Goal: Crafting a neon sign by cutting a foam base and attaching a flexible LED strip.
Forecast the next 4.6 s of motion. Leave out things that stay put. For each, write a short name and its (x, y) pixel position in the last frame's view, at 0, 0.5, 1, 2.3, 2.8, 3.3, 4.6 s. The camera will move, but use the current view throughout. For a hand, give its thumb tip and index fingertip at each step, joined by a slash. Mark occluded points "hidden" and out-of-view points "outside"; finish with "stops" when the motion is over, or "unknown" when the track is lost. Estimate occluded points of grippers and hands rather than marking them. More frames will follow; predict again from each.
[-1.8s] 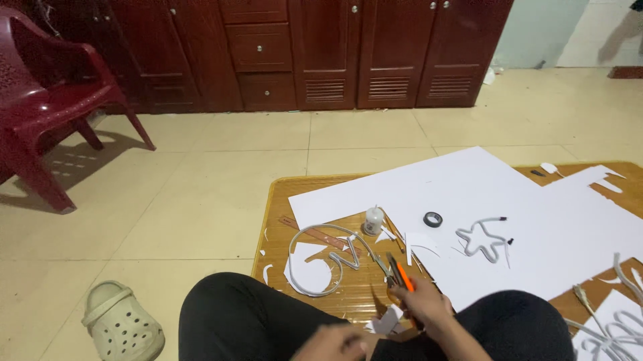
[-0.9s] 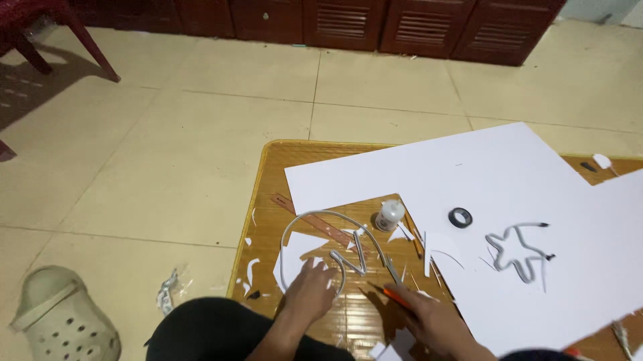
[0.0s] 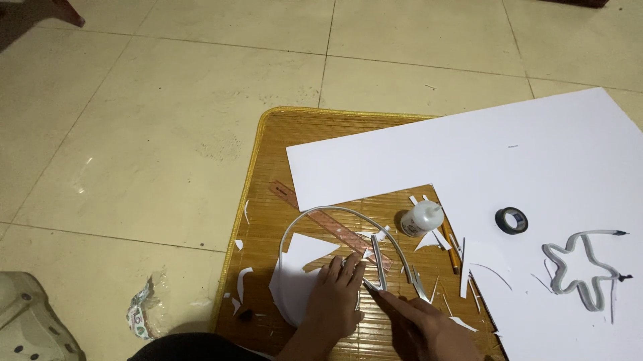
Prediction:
left hand: (359, 315)/(362, 265) (358, 315)/(363, 266) (357, 310)/(364, 264) (348, 302)/(359, 266) stops
right hand: (401, 339)/(379, 291) (401, 333)/(376, 293) (396, 329)/(374, 295) (409, 330)/(381, 293) (405, 327)/(380, 292) (403, 329)/(378, 293) (413, 328)/(377, 291)

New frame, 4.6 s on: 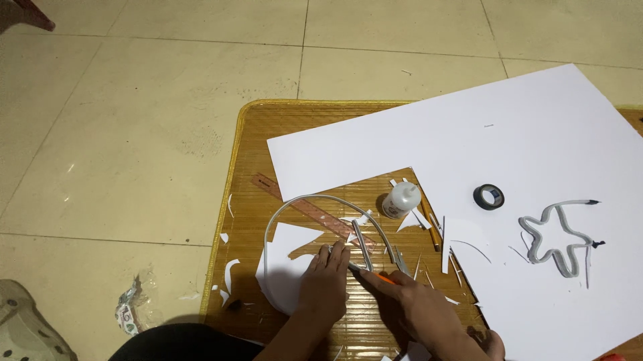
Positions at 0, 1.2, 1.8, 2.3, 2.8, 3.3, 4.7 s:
orange utility knife: (376, 278) (375, 283) (392, 297) (407, 298) (415, 286) (406, 286) (492, 330)
long bent LED strip: (332, 249) (331, 249) (332, 250) (321, 252) (332, 276) (356, 288) (401, 345)
left hand: (335, 287)/(344, 248) (337, 287)/(344, 248) (335, 287)/(344, 248) (327, 285)/(348, 265) (334, 298)/(339, 295) (352, 298)/(356, 291) (416, 353)/(409, 337)
right hand: (397, 303)/(361, 271) (388, 306)/(364, 274) (412, 318)/(380, 290) (414, 321)/(406, 291) (420, 307)/(416, 282) (420, 316)/(407, 292) outside/(444, 339)

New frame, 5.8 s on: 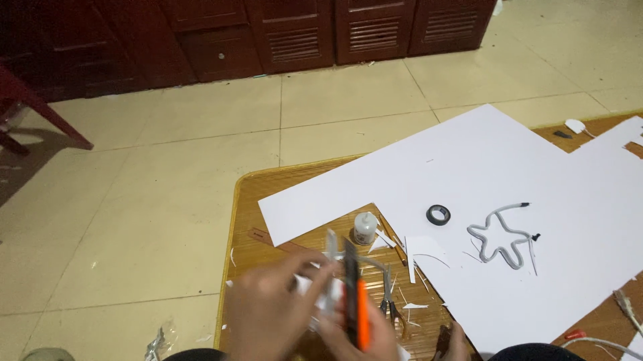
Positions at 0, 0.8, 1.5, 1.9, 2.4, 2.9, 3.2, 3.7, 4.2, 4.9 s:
orange utility knife: (359, 301) (317, 270) (375, 301) (358, 313) (357, 310) (349, 305) (347, 299) (347, 310) (350, 320) (363, 313)
long bent LED strip: (328, 296) (267, 305) (331, 302) (335, 304) (337, 306) (334, 306) (333, 307) (334, 309) stops
left hand: (326, 269)/(320, 257) (302, 240)/(306, 241) (342, 291)/(334, 284) (337, 283)/(330, 290) stops
right hand: (319, 321)/(328, 297) (294, 287)/(302, 275) (370, 315)/(378, 304) (354, 330)/(359, 310) (352, 324)/(360, 304) (351, 318)/(351, 298) (356, 300)/(343, 295) (354, 306)/(346, 300) (357, 325)/(351, 319) (364, 327)/(364, 304)

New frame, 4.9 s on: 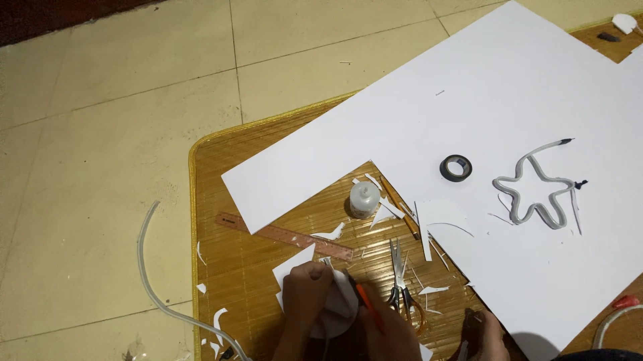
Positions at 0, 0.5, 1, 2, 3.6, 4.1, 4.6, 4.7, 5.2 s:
orange utility knife: (365, 300) (359, 292) (346, 325) outside stops
long bent LED strip: (335, 306) (337, 299) (334, 305) outside outside hidden outside outside outside
scissors: (400, 287) (400, 287) (400, 287) (393, 274) hidden hidden (427, 349) (427, 355) outside
left hand: (326, 272)/(326, 277) (326, 271)/(327, 273) (316, 277)/(320, 281) outside outside unknown
right hand: (367, 318)/(364, 288) (366, 298)/(367, 284) (344, 302)/(338, 293) (411, 290)/(420, 280) unknown

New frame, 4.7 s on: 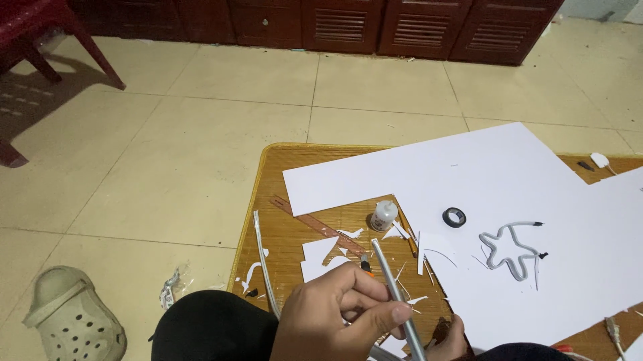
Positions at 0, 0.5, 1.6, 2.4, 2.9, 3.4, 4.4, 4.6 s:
right hand: (404, 330)/(436, 311) (401, 323)/(437, 306) (422, 311)/(442, 298) (407, 315)/(442, 300) (415, 306)/(442, 296) (410, 314)/(440, 299) (438, 313)/(445, 297) (407, 319)/(444, 300)

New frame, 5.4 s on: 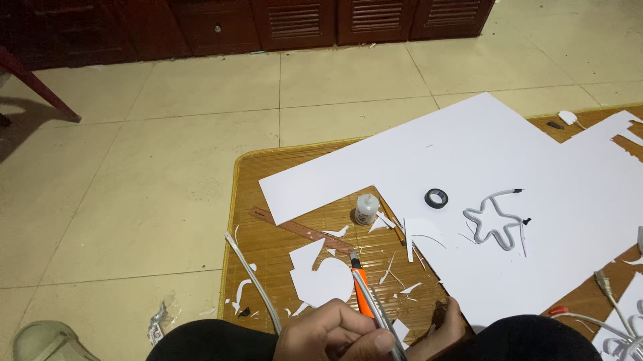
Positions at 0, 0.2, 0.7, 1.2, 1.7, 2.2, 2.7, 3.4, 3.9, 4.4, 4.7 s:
left hand: (385, 339)/(370, 341) (382, 334)/(372, 337) (378, 333)/(369, 332) (380, 337)/(370, 334) (390, 353)/(376, 344) (389, 345)/(374, 341) (390, 357)/(378, 348) outside/(379, 350) outside stops
right hand: (390, 311)/(421, 288) (383, 311)/(423, 287) (383, 316)/(423, 290) (407, 307)/(426, 290) (415, 312)/(427, 291) (425, 308)/(428, 292) (386, 324)/(426, 292) (395, 319)/(428, 291) (388, 323)/(425, 292) (391, 326)/(431, 294) (392, 321)/(426, 292)

